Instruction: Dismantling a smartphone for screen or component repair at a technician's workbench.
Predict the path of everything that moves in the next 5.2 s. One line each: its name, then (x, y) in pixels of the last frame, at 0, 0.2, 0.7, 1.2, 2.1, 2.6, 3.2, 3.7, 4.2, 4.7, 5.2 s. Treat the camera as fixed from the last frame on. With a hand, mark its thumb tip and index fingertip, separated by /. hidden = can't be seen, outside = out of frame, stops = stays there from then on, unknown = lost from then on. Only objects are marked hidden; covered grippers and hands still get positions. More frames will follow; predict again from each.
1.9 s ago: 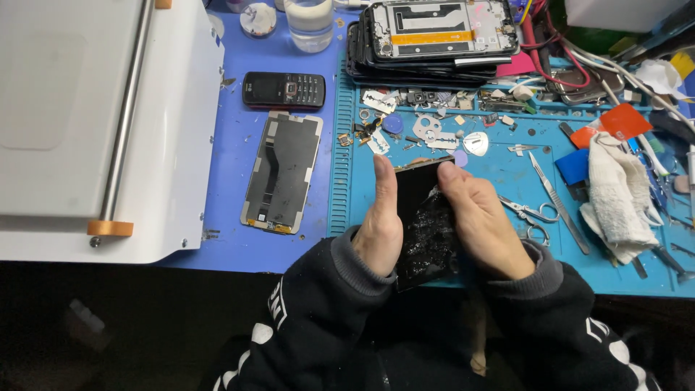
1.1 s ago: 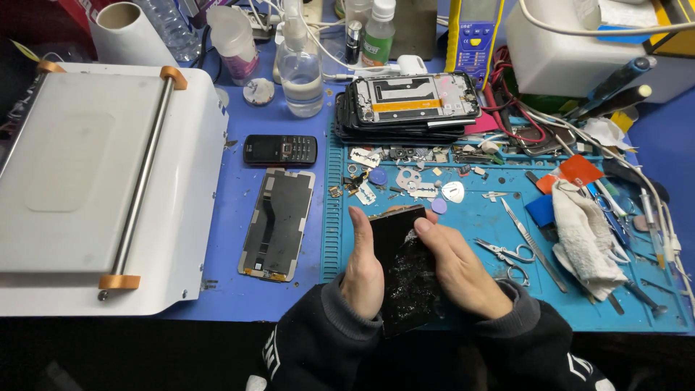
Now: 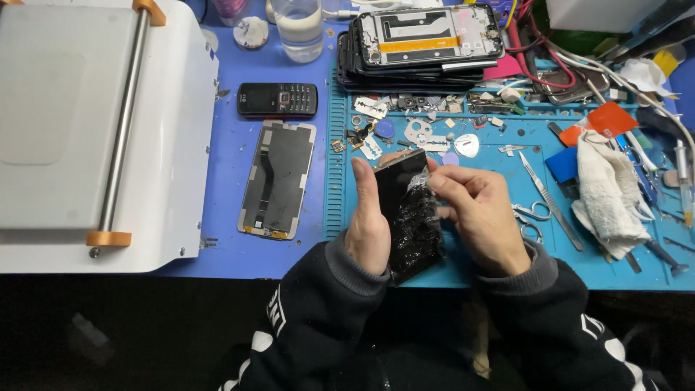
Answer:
left hand: (355, 165)/(431, 163) (364, 169)/(436, 172) (359, 167)/(426, 156) (359, 166)/(420, 145) (356, 166)/(435, 161) (349, 167)/(426, 158) (340, 168)/(419, 161) (338, 163)/(423, 160) (333, 167)/(416, 160) (343, 166)/(424, 165) (333, 168)/(421, 161)
right hand: (434, 172)/(429, 189) (429, 169)/(424, 193) (424, 174)/(420, 186) (434, 177)/(426, 186) (442, 162)/(429, 181) (426, 171)/(418, 190) (420, 166)/(417, 184) (432, 173)/(419, 175) (426, 173)/(416, 183) (431, 165)/(423, 183) (436, 177)/(418, 177)

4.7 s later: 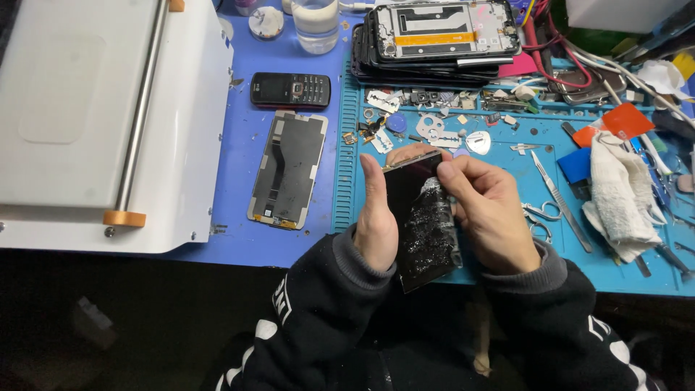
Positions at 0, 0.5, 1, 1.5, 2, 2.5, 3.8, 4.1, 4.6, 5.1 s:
black phone display panel with glue residue: (422, 222) (421, 220) (422, 222) (425, 222) (421, 224) (416, 217) (388, 196) (391, 200) (411, 213) (420, 224)
left hand: (360, 159)/(441, 161) (350, 161)/(439, 157) (353, 157)/(449, 160) (359, 159)/(443, 152) (353, 157)/(452, 158) (350, 158)/(440, 157) (294, 155)/(392, 129) (302, 157)/(400, 132) (337, 159)/(431, 147) (350, 160)/(444, 155)
right hand: (447, 162)/(437, 180) (453, 173)/(435, 173) (450, 173)/(441, 181) (454, 177)/(433, 175) (454, 191)/(436, 188) (441, 172)/(432, 181) (489, 207)/(469, 184) (482, 219)/(455, 194) (477, 196)/(465, 181) (441, 172)/(428, 213)

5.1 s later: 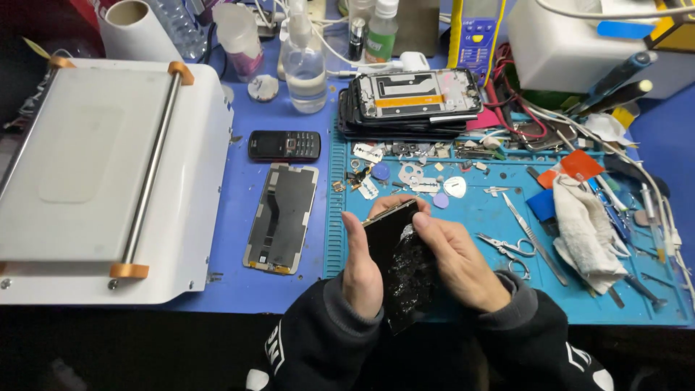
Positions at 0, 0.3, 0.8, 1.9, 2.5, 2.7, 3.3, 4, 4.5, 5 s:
right hand: (420, 217)/(412, 255) (417, 221)/(428, 256) (401, 218)/(393, 242) (412, 216)/(398, 243) (420, 215)/(400, 240) (415, 221)/(402, 249) (419, 218)/(398, 236) (416, 215)/(390, 232) (417, 219)/(399, 211) (409, 232)/(393, 247)

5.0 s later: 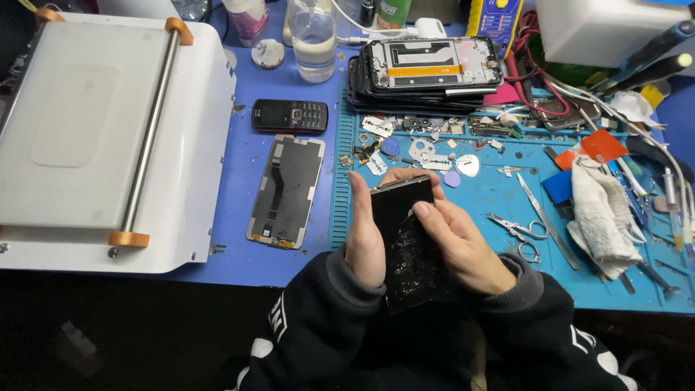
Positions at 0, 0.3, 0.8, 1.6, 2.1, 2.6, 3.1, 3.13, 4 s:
right hand: (420, 208)/(402, 223) (425, 190)/(413, 205) (429, 206)/(405, 192) (434, 196)/(417, 185) (416, 203)/(398, 217) (415, 198)/(402, 219) (427, 195)/(407, 207) (421, 194)/(405, 216) (410, 214)/(399, 209)

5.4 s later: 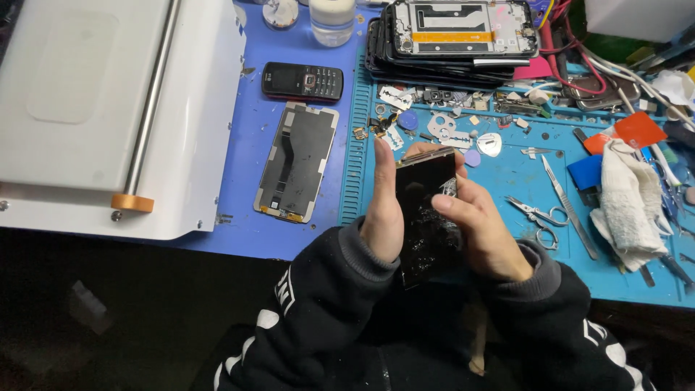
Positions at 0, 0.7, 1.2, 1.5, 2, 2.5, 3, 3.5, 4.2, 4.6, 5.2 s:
black phone display panel with glue residue: (429, 218) (424, 213) (424, 198) (425, 196) (438, 208) (431, 215) (436, 215) (433, 212) (435, 210) (428, 214) (428, 214)
left hand: (371, 138)/(452, 158) (360, 133)/(450, 150) (342, 142)/(420, 116) (357, 136)/(459, 131) (377, 138)/(469, 153) (384, 145)/(415, 124) (392, 145)/(442, 130) (389, 145)/(461, 156) (390, 145)/(473, 158) (375, 143)/(425, 125) (378, 142)/(405, 117)
right hand: (432, 197)/(418, 179) (439, 165)/(421, 194) (444, 168)/(429, 183) (451, 172)/(436, 177) (468, 167)/(445, 187) (457, 173)/(431, 199) (461, 168)/(433, 198) (466, 183)/(437, 170) (468, 176)/(432, 182) (448, 177)/(443, 212) (445, 174)/(425, 198)

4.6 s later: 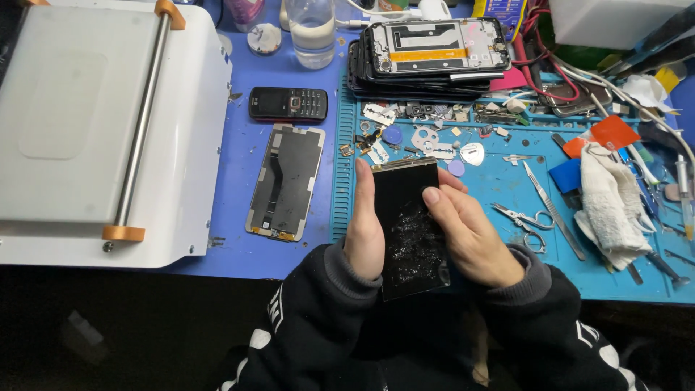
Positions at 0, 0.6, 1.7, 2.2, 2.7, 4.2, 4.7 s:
left hand: (355, 165)/(403, 144) (358, 163)/(384, 136) (372, 170)/(440, 158) (349, 164)/(440, 171) (352, 169)/(406, 160) (341, 166)/(440, 172) (364, 160)/(418, 144)
right hand: (430, 192)/(427, 226) (426, 188)/(410, 212) (450, 175)/(423, 200) (442, 183)/(426, 202) (436, 188)/(414, 200) (427, 182)/(397, 186) (441, 180)/(411, 197)

